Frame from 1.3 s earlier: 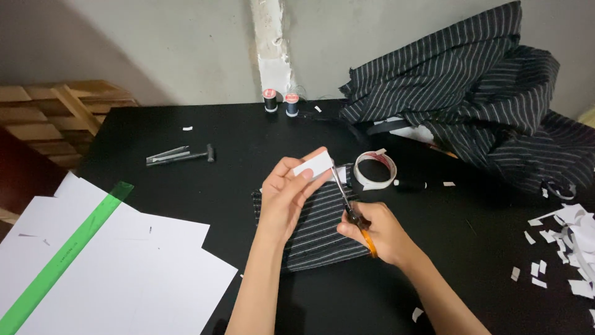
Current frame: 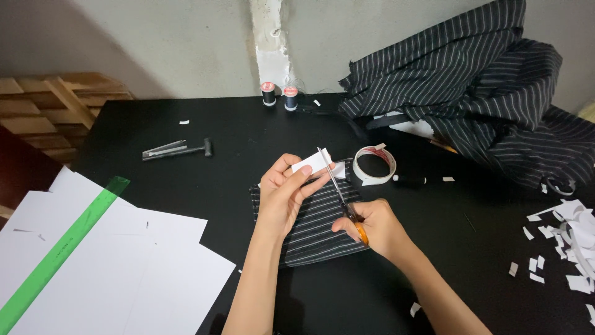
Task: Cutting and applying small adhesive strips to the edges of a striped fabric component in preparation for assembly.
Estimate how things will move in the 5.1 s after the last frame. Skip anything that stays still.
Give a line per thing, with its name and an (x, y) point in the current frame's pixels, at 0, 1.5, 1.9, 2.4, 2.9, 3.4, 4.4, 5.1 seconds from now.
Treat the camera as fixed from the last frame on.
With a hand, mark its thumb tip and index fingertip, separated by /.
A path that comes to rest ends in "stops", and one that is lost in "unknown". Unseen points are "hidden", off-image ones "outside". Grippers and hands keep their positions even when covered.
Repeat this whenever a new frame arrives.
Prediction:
orange-handled scissors: (347, 207) (374, 193) (389, 170) (384, 176) stops
wide piece of white adhesive tape: (312, 163) (259, 149) (298, 154) (341, 183) (234, 150) (258, 168) stops
striped fabric panel with white backing: (311, 223) (311, 223) (311, 223) (311, 223) (311, 223) (298, 223) stops
small white adhesive strip: hidden (273, 129) (318, 146) (362, 178) (322, 141) (282, 162) (269, 183) (271, 182)
left hand: (310, 168)/(304, 165) (251, 156)/(256, 155) (279, 162)/(288, 159) (338, 191)/(334, 185) (256, 170)/(234, 154) (262, 188)/(257, 170) (267, 190)/(257, 169) (271, 189)/(259, 170)
right hand: (333, 226)/(354, 239) (355, 208)/(382, 205) (385, 180)/(411, 172) (367, 174)/(355, 169) (332, 150)/(329, 148) (287, 181)/(286, 164) (280, 186)/(277, 181) (280, 184)/(277, 180)

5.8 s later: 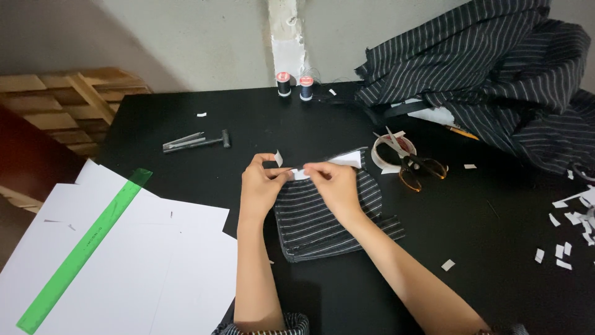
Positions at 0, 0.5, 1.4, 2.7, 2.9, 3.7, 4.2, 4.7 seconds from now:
orange-handled scissors: (410, 162) (410, 162) (410, 162) (456, 145) (398, 182) (370, 196) (368, 196) (363, 201)
wide piece of white adhesive tape: (278, 158) (279, 154) (302, 155) (294, 138) (313, 145) (330, 154) (330, 154) (326, 157)
striped fabric panel with white backing: (325, 214) (327, 215) (343, 217) (357, 208) stops
left hand: (290, 175)/(280, 161) (296, 172)/(280, 157) (309, 174)/(298, 158) (282, 146)/(285, 144) (306, 148)/(305, 151) (329, 154)/(325, 155) stops
right hand: (306, 171)/(303, 166) (306, 171)/(304, 160) (314, 170)/(315, 171) (425, 152)/(429, 156) (377, 184)/(374, 195) (345, 209)/(366, 223) (344, 213)/(371, 228) (348, 217)/(371, 226)

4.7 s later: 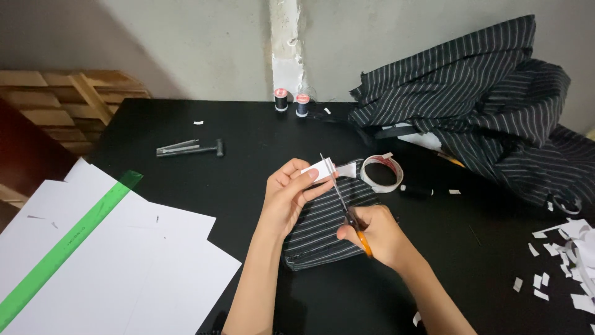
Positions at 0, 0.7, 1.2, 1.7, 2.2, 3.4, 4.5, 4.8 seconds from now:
orange-handled scissors: (348, 214) (395, 183) (410, 191) stops
wide piece of white adhesive tape: (317, 170) (284, 150) (338, 167) (321, 155) (283, 159) (286, 160) (289, 161) (297, 160)
small white adhesive strip: (331, 166) (306, 149) (370, 170) (361, 158) (306, 180) (305, 183) (309, 183) (313, 183)
left hand: (318, 170)/(313, 171) (277, 153)/(282, 155) (329, 180)/(331, 168) (328, 182)/(314, 162) (296, 186)/(283, 163) (299, 189)/(287, 164) (301, 188)/(288, 165) (304, 188)/(295, 164)
right hand: (335, 231)/(357, 241) (373, 200)/(402, 202) (396, 171)/(392, 168) (369, 165)/(363, 166) (314, 182)/(313, 177) (313, 184)/(310, 180) (323, 179)/(321, 175) (314, 185)/(315, 178)

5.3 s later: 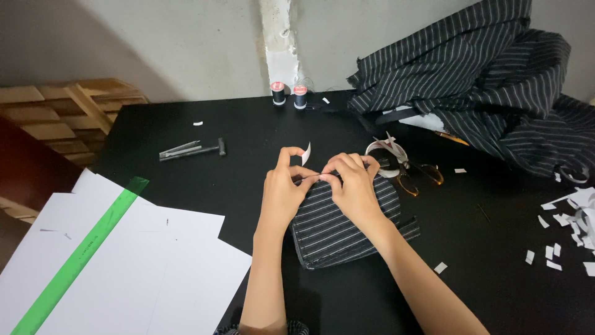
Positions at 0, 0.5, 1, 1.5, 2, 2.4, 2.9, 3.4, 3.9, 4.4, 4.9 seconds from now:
orange-handled scissors: (406, 167) (406, 167) (409, 171) (414, 160) (356, 202) (356, 200) (354, 199) (353, 198) (355, 203) stops
wide piece of white adhesive tape: (306, 154) (305, 159) (303, 157) (284, 139) (314, 154) (322, 158) (322, 158) (321, 157) (321, 158) (299, 165) (292, 154)
striped fabric panel with white backing: (341, 221) (343, 217) (349, 218) (347, 209) stops
small white adhesive strip: hidden hidden hidden hidden hidden hidden hidden hidden hidden (329, 151) (318, 168)
left hand: (315, 180)/(304, 156) (315, 184)/(305, 162) (311, 181)/(302, 159) (292, 158)/(283, 142) (305, 157)/(306, 158) (314, 161)/(315, 162) (316, 161)/(317, 162) (314, 160)/(314, 161) (314, 160)/(315, 161) (303, 158)/(304, 160) (310, 160)/(292, 152)
right hand: (320, 175)/(324, 177) (366, 150)/(354, 149) (402, 179)/(419, 166) (404, 173)/(428, 167) (337, 216)/(350, 220) (340, 217)/(360, 220) (340, 217)/(360, 225) (340, 218)/(363, 228) (340, 220)/(356, 224) (340, 217)/(360, 222) (339, 227)/(369, 225)

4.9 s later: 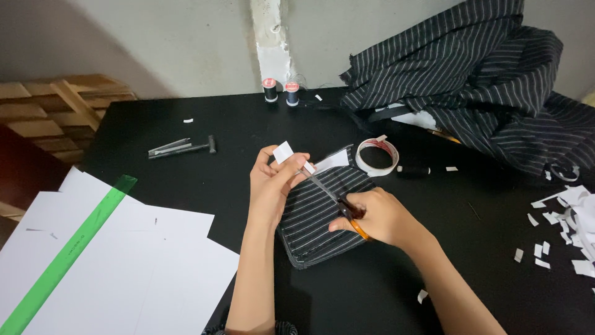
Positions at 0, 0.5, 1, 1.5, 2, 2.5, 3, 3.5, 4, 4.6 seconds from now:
orange-handled scissors: (342, 206) (380, 160) (395, 155) stops
wide piece of white adhesive tape: (283, 153) (253, 139) (318, 143) (290, 138) (288, 150) (288, 152) (289, 152) (290, 151) (291, 152) (298, 152)
small white adhesive strip: (309, 167) (280, 140) (349, 159) (348, 168) (307, 171) (306, 172) (308, 172) (308, 174) (307, 172) hidden
left hand: (301, 160)/(283, 151) (252, 147)/(255, 143) (306, 157)/(314, 145) (304, 167)/(290, 141) (299, 178)/(289, 151) (303, 179)/(287, 153) (305, 177)/(289, 153) (304, 178)/(290, 153) (304, 179)/(292, 155) (310, 181)/(299, 155)
right hand: (330, 226)/(360, 225) (366, 188)/(386, 174) (363, 169)/(362, 159) (353, 171)/(353, 167) (312, 168)/(310, 166) (314, 170)/(312, 166) (313, 172)/(312, 168) (313, 175)/(312, 169) (313, 172)/(322, 170) (314, 176)/(314, 176)

